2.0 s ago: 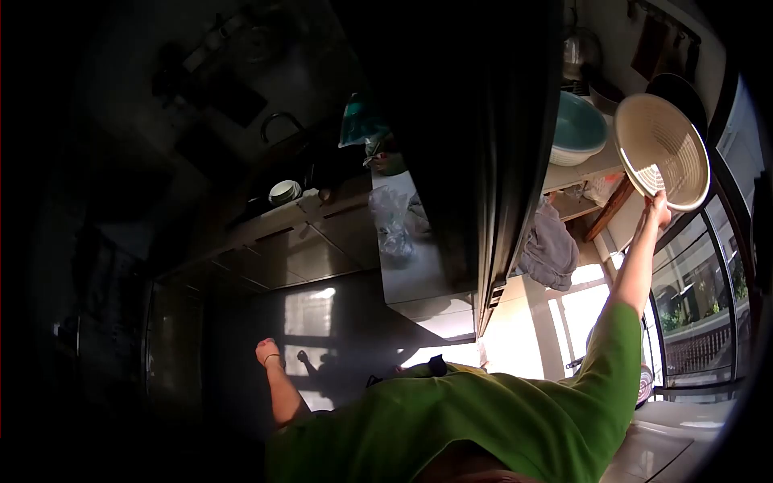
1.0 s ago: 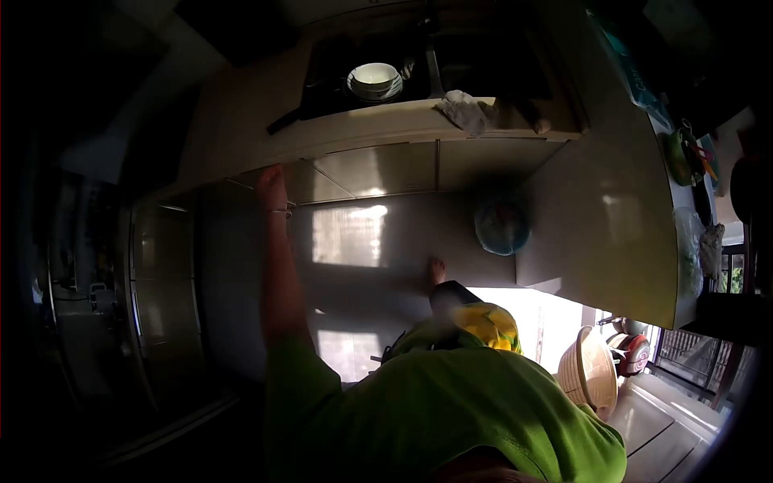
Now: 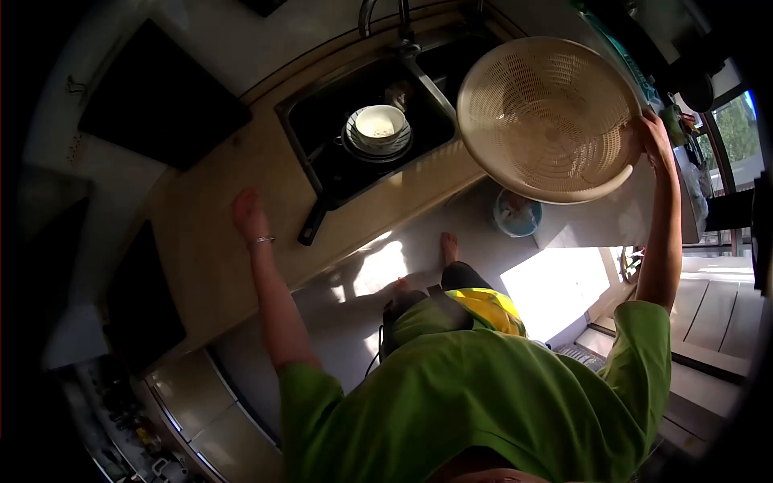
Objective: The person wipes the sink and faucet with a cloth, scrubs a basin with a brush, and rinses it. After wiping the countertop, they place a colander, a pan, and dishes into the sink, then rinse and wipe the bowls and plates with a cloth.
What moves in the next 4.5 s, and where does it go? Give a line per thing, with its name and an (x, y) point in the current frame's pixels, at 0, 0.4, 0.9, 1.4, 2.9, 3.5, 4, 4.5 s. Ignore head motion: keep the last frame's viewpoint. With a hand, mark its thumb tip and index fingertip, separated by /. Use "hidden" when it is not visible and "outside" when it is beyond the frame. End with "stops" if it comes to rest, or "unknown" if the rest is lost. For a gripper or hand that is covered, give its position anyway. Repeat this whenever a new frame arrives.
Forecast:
beige plastic colander: (550, 120) (487, 58) (474, 66) stops
off-white dishcloth: (500, 135) (500, 135) (500, 135) (494, 131) (400, 103) (400, 103) (400, 103) (390, 114)
left hand: (254, 194)/(249, 189) (273, 187)/(270, 182) (319, 146)/(316, 145) (339, 114)/(336, 115) (333, 67)/(351, 51) (345, 61)/(356, 58) (359, 72)/(367, 66) (363, 119)/(360, 117)
right hand: (632, 119)/(629, 120) (540, 46)/(543, 56) (520, 58)/(523, 68) (499, 144)/(490, 128) (350, 53)/(347, 54) (350, 56)/(345, 56) (336, 56)/(335, 60) (401, 124)/(400, 107)

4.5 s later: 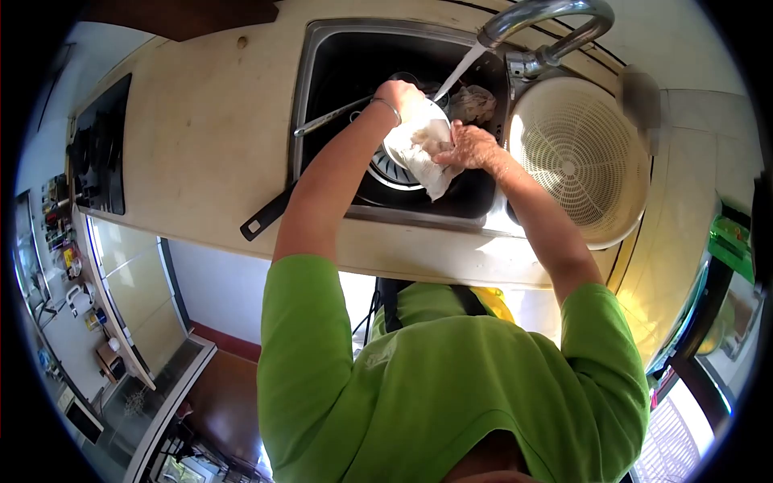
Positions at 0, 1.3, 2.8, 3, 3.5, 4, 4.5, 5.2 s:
white patterned bowl: (418, 129) (449, 82) (432, 80) (452, 83) (435, 74) (435, 80) (441, 80) (445, 77)
off-white dishcloth: (432, 155) (404, 72) (445, 86) (409, 74) (453, 79) (408, 102) (443, 72) (461, 80)
left hand: (408, 108)/(408, 100) (397, 91)/(423, 82) (421, 84)/(409, 78) (403, 90)/(417, 82) (416, 81)/(404, 69) (384, 93)/(416, 79) (421, 82)/(411, 79) (423, 78)/(413, 67)
right hand: (440, 160)/(460, 132) (413, 86)/(423, 69) (433, 80)/(443, 60) (417, 81)/(428, 63) (438, 84)/(442, 71) (410, 105)/(415, 97) (430, 77)/(435, 61) (442, 85)/(449, 69)

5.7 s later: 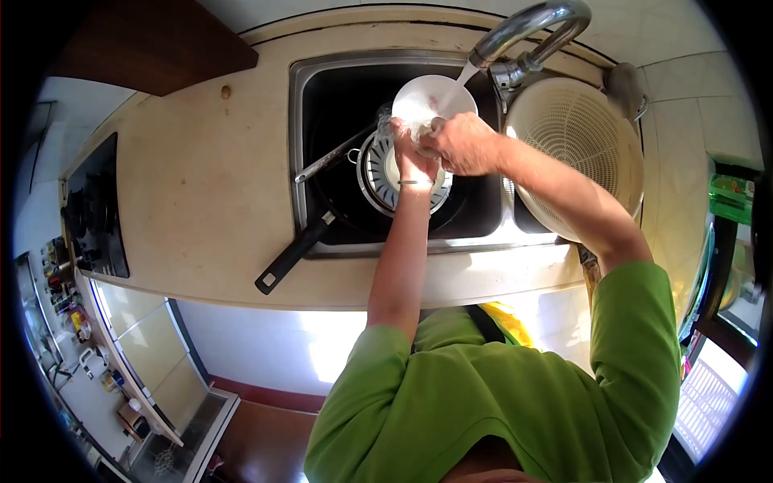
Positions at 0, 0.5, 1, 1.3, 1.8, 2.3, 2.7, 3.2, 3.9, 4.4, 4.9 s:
white patterned bowl: (434, 107) (433, 110) (443, 114) (433, 122) (442, 107) (441, 110) (420, 110) (435, 118) (439, 109) (405, 99) (416, 104)
white patterned bowl: (396, 169) (396, 169) (396, 169) (396, 169) (396, 169) (396, 169) (396, 169) (396, 169) (396, 169) (419, 168) (420, 157)
off-white dishcloth: (426, 133) (423, 106) (438, 106) (444, 82) (481, 111) (474, 134) (449, 135) (420, 175) (420, 175) (420, 175) (416, 159)
left hand: (390, 122)/(419, 108) (428, 128)/(435, 113) (425, 124)/(439, 109) (421, 137)/(438, 133) (441, 107)/(434, 109) (418, 101)/(411, 99) (415, 114)/(414, 105) (404, 89)/(395, 84) (395, 141)/(394, 134) (400, 147)/(396, 141) (399, 149)/(396, 144)
right hand: (447, 158)/(434, 143) (440, 118)/(441, 94) (433, 145)/(430, 115) (438, 86)/(424, 79) (435, 99)/(435, 87) (493, 108)/(475, 102) (456, 115)/(443, 114) (467, 106)/(444, 95) (459, 96)/(455, 98) (426, 71)/(415, 73) (436, 90)/(418, 93)

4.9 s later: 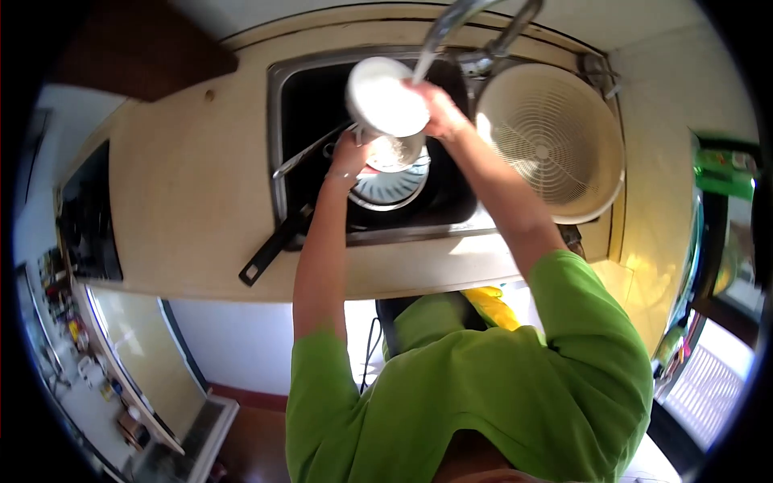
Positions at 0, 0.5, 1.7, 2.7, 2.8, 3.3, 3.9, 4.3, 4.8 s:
white patterned bowl: (388, 97) (415, 110) (590, 127) (526, 137) stops
white patterned bowl: (394, 147) (407, 147) (410, 103) (404, 102) (399, 101) (411, 94) (402, 95) (400, 96) (396, 100)
off-white dishcloth: (391, 151) hidden (403, 109) (392, 106) (392, 115) (365, 95) (417, 86) (358, 112) (390, 93)
left hand: (375, 142)/(373, 138) (391, 123)/(385, 113) (386, 110)/(383, 101) (390, 126)/(382, 101) (385, 124)/(377, 98) (371, 110)/(403, 91) (388, 102)/(376, 92) (364, 117)/(391, 97) (369, 108)/(378, 98)
right hand: (405, 82)/(389, 87) (439, 92)/(428, 83) (594, 128)/(592, 107) (405, 125)/(396, 106) (404, 124)/(394, 111) (386, 101)/(393, 80) (411, 99)/(417, 87) (385, 121)/(386, 109) (382, 95)/(393, 83)

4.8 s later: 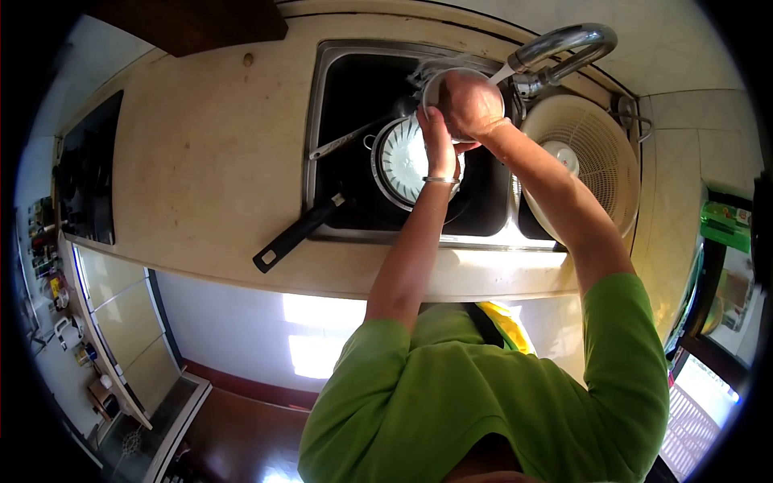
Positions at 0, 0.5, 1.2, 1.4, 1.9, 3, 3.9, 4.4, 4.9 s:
white patterned bowl: (463, 105) (448, 103) (427, 98) (434, 108) (449, 131) (427, 113) (456, 121) (433, 92) (414, 146)
off-white dishcloth: (459, 97) (457, 131) (472, 117) (490, 96) (441, 91) (449, 162) (431, 167) stops
chrome faucet lever: (525, 85) (525, 85) (525, 85) (525, 85) (525, 85) (525, 85) (525, 85) (529, 90) (533, 101)
left hand: (429, 106)/(432, 98) (411, 104)/(428, 96) (422, 118)/(419, 99) (419, 123)/(420, 101) (440, 111)/(443, 107) (404, 102)/(393, 101) (427, 113)/(430, 121) (414, 112)/(414, 102) (431, 130)/(446, 120)
right hand: (441, 96)/(454, 87) (475, 154)/(473, 137) (476, 126)/(478, 108) (489, 99)/(479, 82) (463, 79)/(432, 77) (452, 124)/(432, 137) (488, 95)/(467, 109) (523, 112)/(529, 100) (497, 164)/(509, 113)

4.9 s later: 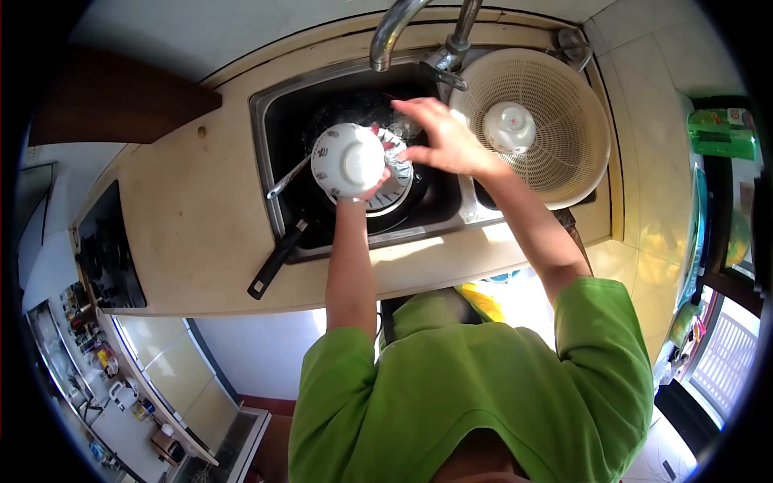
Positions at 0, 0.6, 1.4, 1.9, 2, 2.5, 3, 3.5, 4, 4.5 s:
white patterned bowl: (348, 161) (475, 152) (509, 130) stops
white plate with blue stripes: (379, 173) (379, 173) (367, 166) (358, 154) (357, 154) (363, 148) (355, 152) (368, 151) (349, 165) (318, 174)
off-white dishcloth: (373, 172) (373, 172) (373, 172) (357, 151) (354, 145) (331, 142) (397, 133) (337, 168) (364, 135) (334, 211)
left hand: (351, 143)/(366, 127) (337, 174)/(329, 168) (333, 161)/(327, 155) (332, 184)/(317, 152) (336, 187)/(319, 155) (309, 168)/(338, 153) (314, 171)/(331, 155) (315, 179)/(344, 158) (316, 187)/(325, 171) (288, 200)/(289, 181)
right hand: (405, 156)/(400, 105) (513, 165)/(490, 117) (530, 143)/(522, 106) (383, 170)/(359, 154) (370, 162)/(349, 153) (324, 164)/(325, 145) (375, 140)/(375, 130) (334, 180)/(331, 165) (352, 150)/(344, 138) (331, 225)/(315, 213)

